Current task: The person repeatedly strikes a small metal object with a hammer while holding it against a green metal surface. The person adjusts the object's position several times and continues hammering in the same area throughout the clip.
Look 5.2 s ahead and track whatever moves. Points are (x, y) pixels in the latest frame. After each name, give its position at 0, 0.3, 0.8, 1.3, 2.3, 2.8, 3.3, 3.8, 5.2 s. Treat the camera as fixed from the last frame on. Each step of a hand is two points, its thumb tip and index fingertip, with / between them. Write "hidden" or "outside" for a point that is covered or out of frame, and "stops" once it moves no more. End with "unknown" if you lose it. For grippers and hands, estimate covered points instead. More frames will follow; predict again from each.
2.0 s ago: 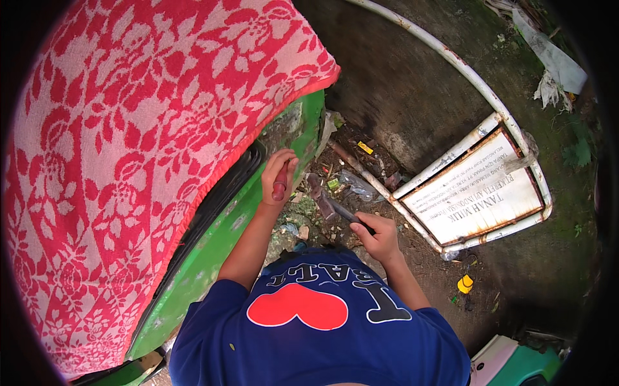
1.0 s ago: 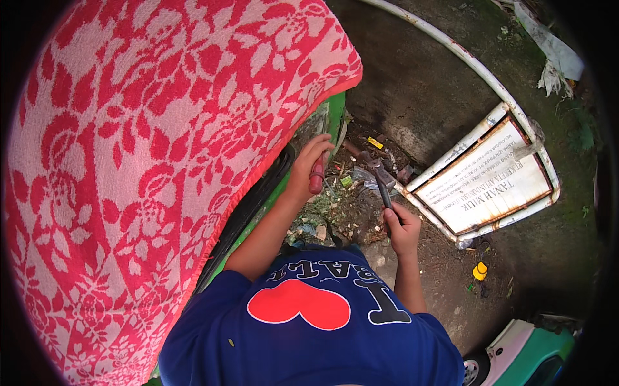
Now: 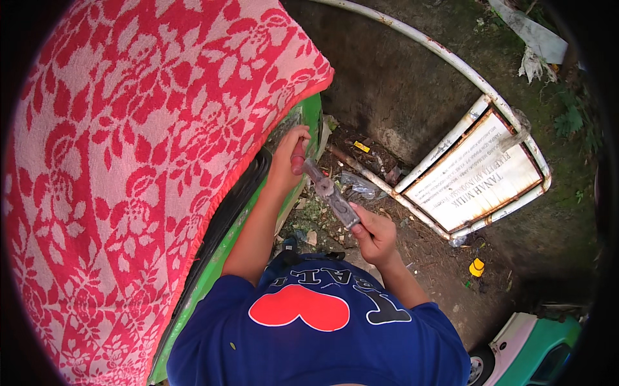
hammer with dark handle: (339, 204) (349, 195) (343, 160) (354, 116) (376, 136) (358, 142) (375, 173) (371, 184) (374, 192)
red-handled chisel tool: (299, 157) (297, 152) (301, 130) (315, 98) (290, 97) (309, 123) (292, 170) (289, 164) (292, 148)
left hand: (305, 151)/(306, 136) (308, 138)/(307, 133) (307, 130)/(307, 122) (317, 108)/(318, 100) (297, 108)/(302, 108) (310, 127)/(310, 125) (303, 162)/(300, 156) (305, 150)/(300, 146) (306, 144)/(303, 141)
right hand: (349, 222)/(349, 201) (355, 218)/(355, 195) (356, 196)/(356, 171) (367, 143)/(363, 120) (381, 162)/(376, 141) (366, 168)/(362, 145) (380, 195)/(377, 174) (377, 206)/(373, 186) (379, 213)/(375, 193)

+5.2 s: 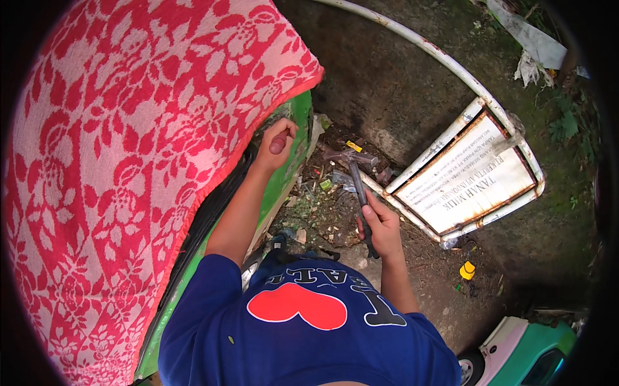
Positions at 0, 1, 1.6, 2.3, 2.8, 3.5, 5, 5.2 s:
hammer with dark handle: (359, 187) (355, 183) (356, 183) (378, 182) (398, 174) (400, 147) (410, 144) (411, 140)
red-handled chisel tool: (279, 142) (275, 158) (279, 161) (331, 152) (349, 147) (344, 136) (349, 127) (358, 128)
left hand: (293, 138)/(290, 135) (288, 147)/(286, 141) (293, 150)/(289, 143) (324, 145)/(329, 140) (339, 140)/(340, 135) (345, 128)/(324, 131) (339, 126)/(333, 122) (346, 131)/(343, 122)
right hand: (363, 208)/(360, 188) (360, 202)/(356, 183) (361, 201)/(357, 183) (379, 199)/(378, 183) (396, 190)/(398, 175) (406, 162)/(399, 148) (408, 157)/(400, 162) (412, 153)/(403, 157)

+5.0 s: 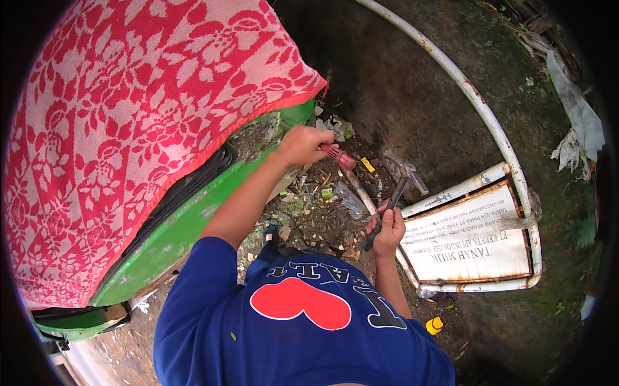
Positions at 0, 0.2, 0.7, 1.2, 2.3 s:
hammer with dark handle: (396, 196) (398, 192) (394, 195) (392, 194) (364, 188)
red-handled chisel tool: (338, 155) (344, 161) (331, 166) (326, 164) (337, 152)
left hand: (329, 151)/(322, 146) (330, 160)/(330, 149) (327, 164)/(319, 153) (335, 156)/(310, 153) (338, 139)/(324, 143)
right hand: (387, 209)/(378, 210) (393, 206)/(383, 207) (390, 208)/(381, 209) (386, 210)/(378, 212) (367, 208)/(362, 210)

